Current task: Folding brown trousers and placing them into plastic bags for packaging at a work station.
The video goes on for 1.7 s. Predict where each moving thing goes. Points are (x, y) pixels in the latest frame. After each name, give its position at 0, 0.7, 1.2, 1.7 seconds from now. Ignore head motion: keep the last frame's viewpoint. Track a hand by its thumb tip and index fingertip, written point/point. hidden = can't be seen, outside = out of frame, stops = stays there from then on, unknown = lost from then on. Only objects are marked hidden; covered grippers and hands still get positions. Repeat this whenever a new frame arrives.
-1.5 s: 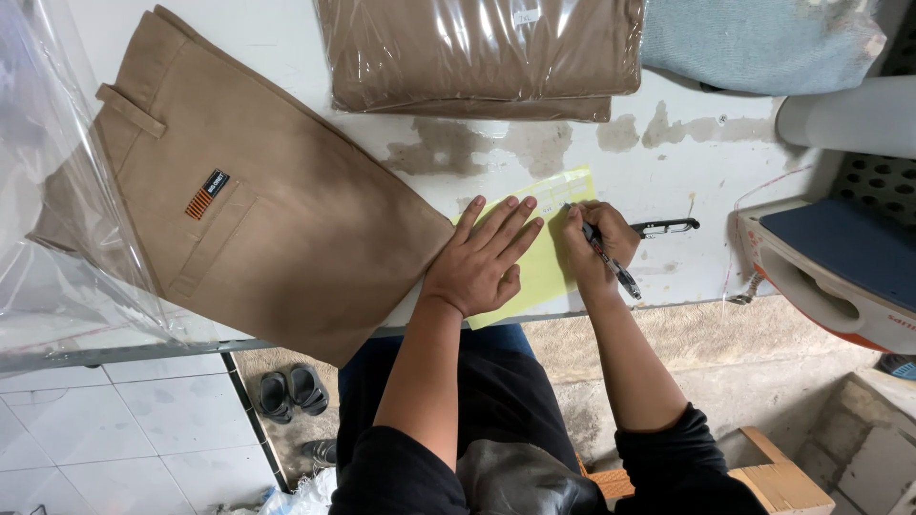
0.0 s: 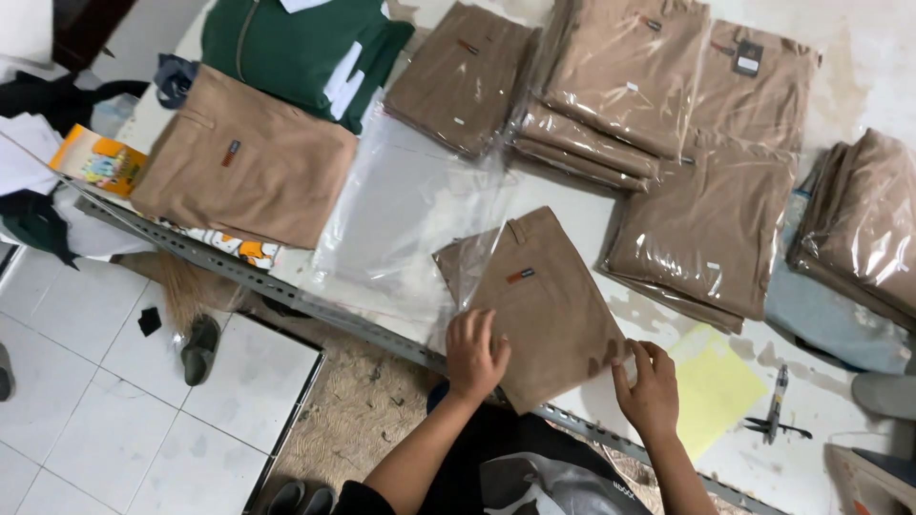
folded brown trousers: (532, 309) (538, 316) (596, 369) (633, 376)
left hand: (501, 334)/(493, 312) (387, 316)/(418, 298) (376, 274)/(374, 245) (474, 354)/(464, 336)
right hand: (615, 363)/(632, 340) (550, 301)/(565, 302) (622, 343)/(621, 351) (665, 389)/(658, 384)

